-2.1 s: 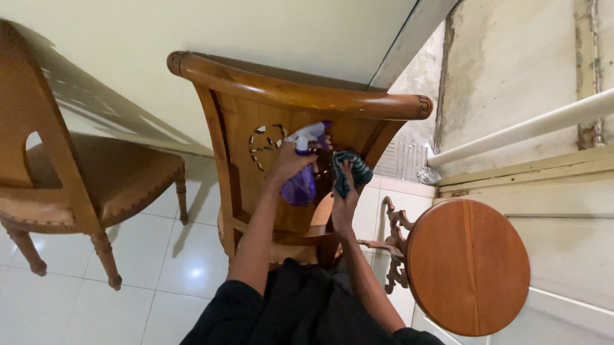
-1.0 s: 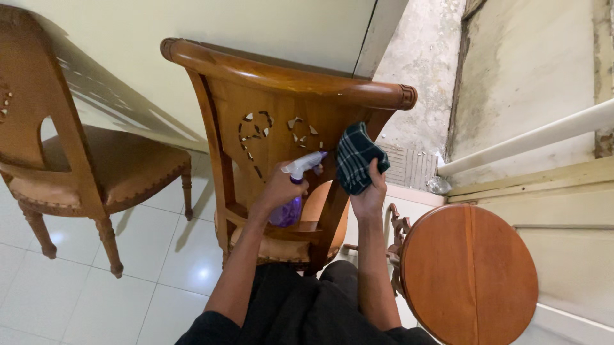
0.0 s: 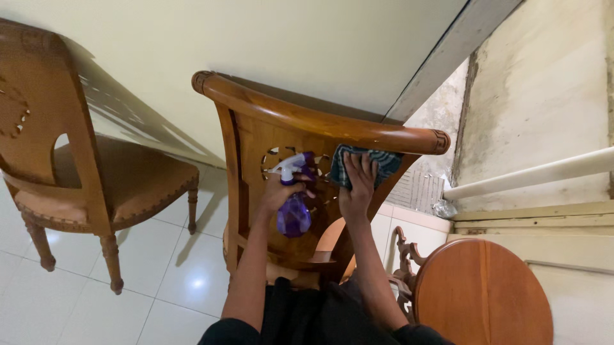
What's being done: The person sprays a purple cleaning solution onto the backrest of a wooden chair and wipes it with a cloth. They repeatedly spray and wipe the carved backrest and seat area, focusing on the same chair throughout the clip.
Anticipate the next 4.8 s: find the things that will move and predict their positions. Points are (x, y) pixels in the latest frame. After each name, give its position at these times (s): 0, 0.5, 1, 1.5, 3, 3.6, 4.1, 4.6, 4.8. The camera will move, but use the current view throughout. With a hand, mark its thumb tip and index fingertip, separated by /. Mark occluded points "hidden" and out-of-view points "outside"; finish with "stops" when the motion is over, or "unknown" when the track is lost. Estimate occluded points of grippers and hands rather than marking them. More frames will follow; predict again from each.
purple spray bottle: (292, 199) (289, 199) (291, 202) (294, 203) (286, 225) (290, 242) (301, 261) (291, 264) (284, 267)
dark green plaid cloth: (364, 166) (349, 172) (337, 205) (342, 203) (338, 179) (335, 206) (346, 214) (375, 188) (342, 191)
left hand: (305, 188)/(307, 170) (300, 185)/(298, 167) (299, 187)/(298, 172) (300, 186)/(299, 173) (294, 213)/(289, 188) (306, 229)/(305, 207) (317, 248)/(320, 227) (306, 252)/(302, 230) (299, 251)/(300, 229)
right hand: (347, 182)/(345, 159) (339, 192)/(329, 166) (332, 223)/(318, 201) (334, 219)/(323, 199) (331, 199)/(319, 177) (320, 222)/(319, 202) (369, 211)/(346, 204) (362, 201)/(370, 185) (324, 205)/(323, 186)

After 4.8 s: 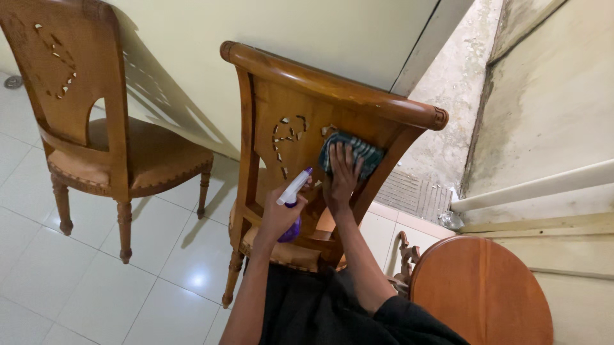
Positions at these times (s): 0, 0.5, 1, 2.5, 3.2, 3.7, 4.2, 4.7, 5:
purple spray bottle: (290, 210) (275, 188) (273, 156) (278, 155) (276, 149) (275, 140) (280, 154) (271, 150) (273, 151)
dark green plaid cloth: (350, 155) (347, 140) (324, 180) (349, 135) (366, 131) (353, 131) (350, 136) (351, 133) (325, 167)
left hand: (305, 198)/(308, 177) (286, 179)/(290, 163) (282, 152)/(291, 131) (286, 153)/(298, 131) (285, 147)/(297, 131) (285, 138)/(299, 119) (289, 152)/(304, 132) (281, 148)/(293, 126) (282, 149)/(296, 126)
right hand: (332, 170)/(332, 147) (328, 156)/(333, 129) (305, 188)/(317, 168) (326, 137)/(348, 120) (345, 126)/(371, 115) (336, 132)/(345, 114) (331, 135)/(349, 120) (330, 141)/(343, 120) (306, 172)/(311, 151)

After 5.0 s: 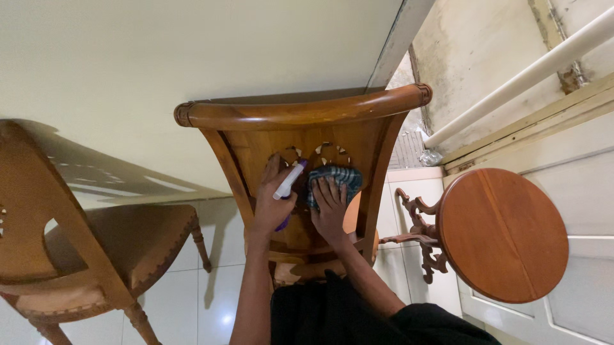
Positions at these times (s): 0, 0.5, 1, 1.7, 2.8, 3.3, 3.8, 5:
purple spray bottle: (284, 198) (288, 198) (288, 194) (286, 198) (299, 222) (299, 216) (285, 202) (285, 204)
dark green plaid cloth: (334, 186) (346, 156) (354, 145) (354, 149) (356, 169) (384, 162) (335, 190) (343, 177)
left hand: (291, 192)/(295, 163) (295, 191)/(298, 164) (292, 190)/(298, 163) (289, 192)/(299, 166) (310, 216)/(322, 196) (307, 212)/(315, 183) (290, 199)/(294, 172) (295, 198)/(300, 172)
right hand: (315, 198)/(314, 178) (321, 168)/(333, 146) (328, 163)/(341, 139) (333, 161)/(343, 139) (373, 174)/(354, 157) (376, 178)/(384, 152) (316, 207)/(313, 186) (327, 191)/(327, 171)

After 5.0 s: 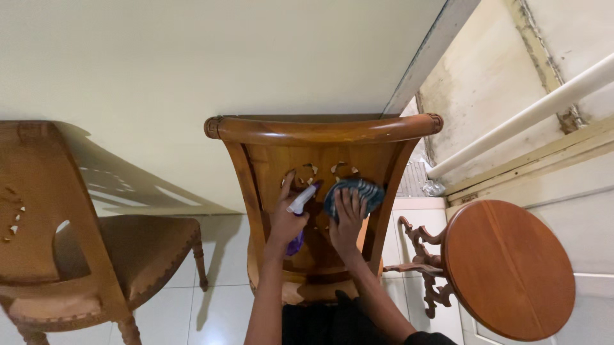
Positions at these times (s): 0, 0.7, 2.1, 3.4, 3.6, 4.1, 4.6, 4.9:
purple spray bottle: (296, 219) (297, 220) (296, 218) (291, 221) (296, 221) (295, 225) (309, 248) (306, 247)
dark green plaid cloth: (353, 197) (355, 219) (355, 202) (337, 212) (356, 165) (347, 221) (362, 202) (362, 203)
left hand: (305, 214)/(312, 190) (306, 215)/(314, 194) (304, 211)/(310, 189) (299, 213)/(308, 188) (305, 217)/(315, 190) (306, 219)/(310, 189) (322, 242)/(331, 223) (320, 237)/(326, 218)
right hand: (336, 210)/(338, 191) (343, 228)/(341, 207) (340, 218)/(337, 194) (317, 227)/(320, 207) (331, 181)/(334, 158) (329, 234)/(329, 213) (375, 205)/(361, 190) (379, 208)/(366, 193)

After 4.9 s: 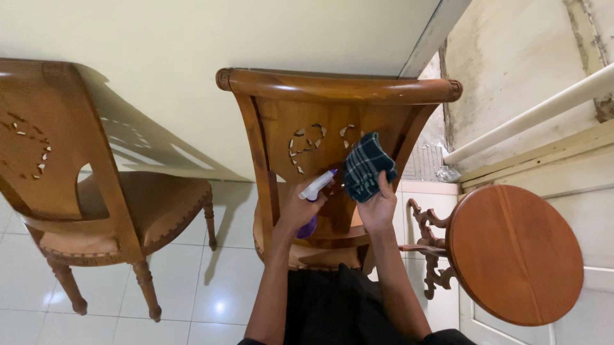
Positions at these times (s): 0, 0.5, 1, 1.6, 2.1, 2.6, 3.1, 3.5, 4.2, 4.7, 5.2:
purple spray bottle: (309, 205) (274, 220) (256, 188) (240, 189) (239, 185) (241, 184) (259, 181) (284, 175) (292, 179) stops
dark green plaid cloth: (368, 168) (328, 129) (345, 157) (278, 119) (292, 170) (283, 159) (327, 128) (337, 189) (352, 177) (344, 174) (355, 142)
left hand: (323, 197)/(331, 178) (284, 210)/(285, 194) (263, 186)/(266, 161) (250, 182)/(246, 162) (249, 179)/(249, 160) (248, 180)/(247, 159) (267, 173)/(269, 156) (292, 172)/(299, 152) (302, 177)/(312, 157) stops
right hand: (385, 173)/(374, 158) (312, 145)/(304, 117) (333, 177)/(324, 154) (273, 142)/(253, 112) (285, 191)/(272, 165) (269, 181)/(261, 154) (311, 146)/(305, 120) (323, 205)/(319, 184) (332, 188)/(336, 169) (326, 186)/(329, 165) (335, 157)/(338, 132)

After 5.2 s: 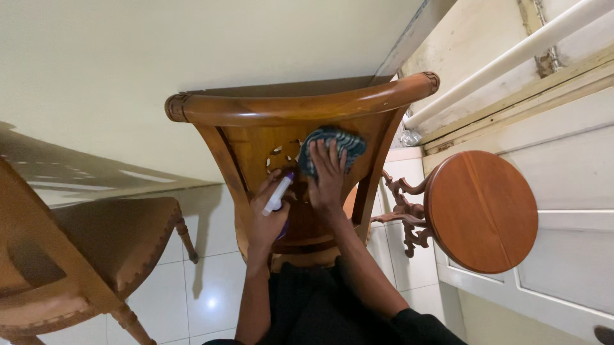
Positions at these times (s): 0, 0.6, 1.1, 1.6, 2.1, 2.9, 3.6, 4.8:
purple spray bottle: (276, 205) (265, 208) (247, 210) (220, 215) (256, 210) (285, 212) (282, 250) (302, 278)
dark green plaid cloth: (331, 151) (289, 147) (320, 139) (245, 148) (327, 146) (354, 172) (315, 196) (365, 171)
left hand: (284, 201)/(286, 178) (270, 202)/(261, 184) (254, 202)/(249, 179) (226, 207)/(214, 185) (266, 200)/(261, 182) (295, 200)/(296, 180) (293, 236)/(298, 220) (308, 262)/(305, 242)
right hand: (313, 170)/(312, 144) (286, 172)/(263, 148) (303, 154)/(298, 131) (237, 170)/(216, 136) (314, 160)/(310, 136) (334, 180)/(357, 159) (303, 211)/(299, 193) (364, 182)/(364, 174)

